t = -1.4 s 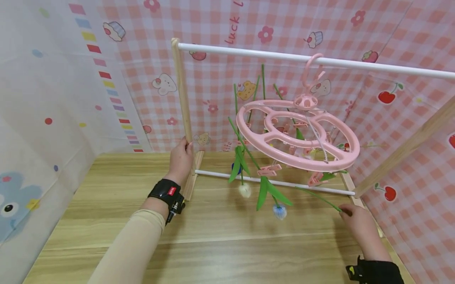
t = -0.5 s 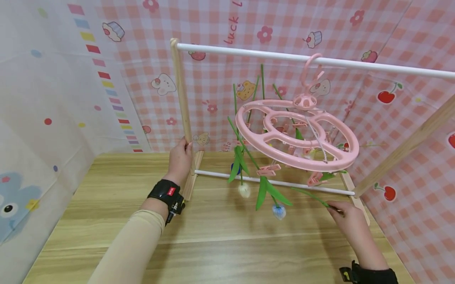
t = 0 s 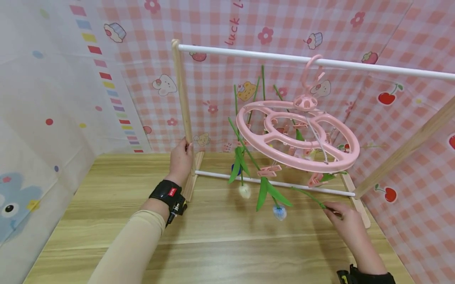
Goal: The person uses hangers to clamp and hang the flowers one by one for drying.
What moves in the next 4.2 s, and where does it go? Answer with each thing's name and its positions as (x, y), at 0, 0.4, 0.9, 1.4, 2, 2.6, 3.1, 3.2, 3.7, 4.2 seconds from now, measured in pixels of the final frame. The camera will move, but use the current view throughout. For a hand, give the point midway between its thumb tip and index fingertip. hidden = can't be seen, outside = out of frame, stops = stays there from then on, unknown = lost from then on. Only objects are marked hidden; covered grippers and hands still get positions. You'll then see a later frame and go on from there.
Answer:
yellow tulip with green stem: (318, 203) (316, 203) (310, 202) (293, 203) (265, 202) (250, 202) stops
left hand: (193, 142) (189, 144) (196, 159) (219, 173) (243, 191) (246, 199) (243, 196) stops
right hand: (317, 203) (315, 204) (308, 204) (293, 206) (270, 210) (256, 211) (256, 213) (257, 212) (255, 212) (271, 205)

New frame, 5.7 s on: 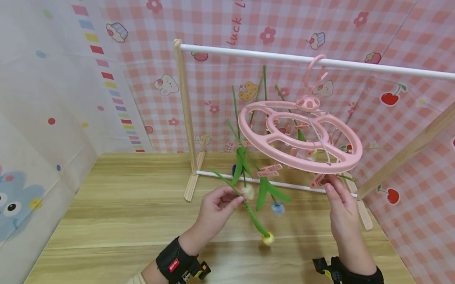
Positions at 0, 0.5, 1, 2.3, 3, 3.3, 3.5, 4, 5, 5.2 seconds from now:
yellow tulip with green stem: (246, 204) (245, 204) (246, 202) (254, 191) (255, 189) (257, 190) (256, 190) (256, 190) (257, 188) (271, 187)
pink round clip hanger: (300, 134) (300, 134) (295, 134) (291, 136) (292, 135) (291, 136) (291, 136) (291, 136) (292, 133) (295, 133)
left hand: (241, 195) (240, 195) (239, 191) (245, 179) (248, 178) (249, 178) (249, 178) (249, 177) (238, 177) (234, 178)
right hand: (320, 175) (316, 180) (301, 180) (275, 179) (273, 178) (273, 177) (273, 177) (274, 178) (271, 176) (275, 177)

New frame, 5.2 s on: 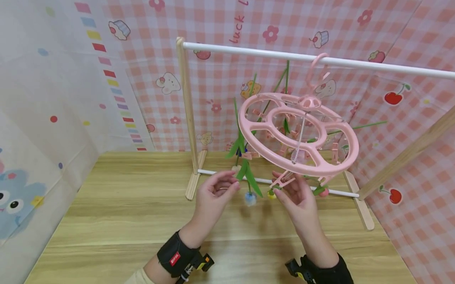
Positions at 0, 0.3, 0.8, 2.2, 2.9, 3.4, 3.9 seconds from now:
yellow tulip with green stem: (274, 186) (311, 184) stops
left hand: (236, 177) (228, 179) (208, 180) (184, 199) unknown
right hand: (277, 177) (291, 182) (318, 197) (255, 202) unknown

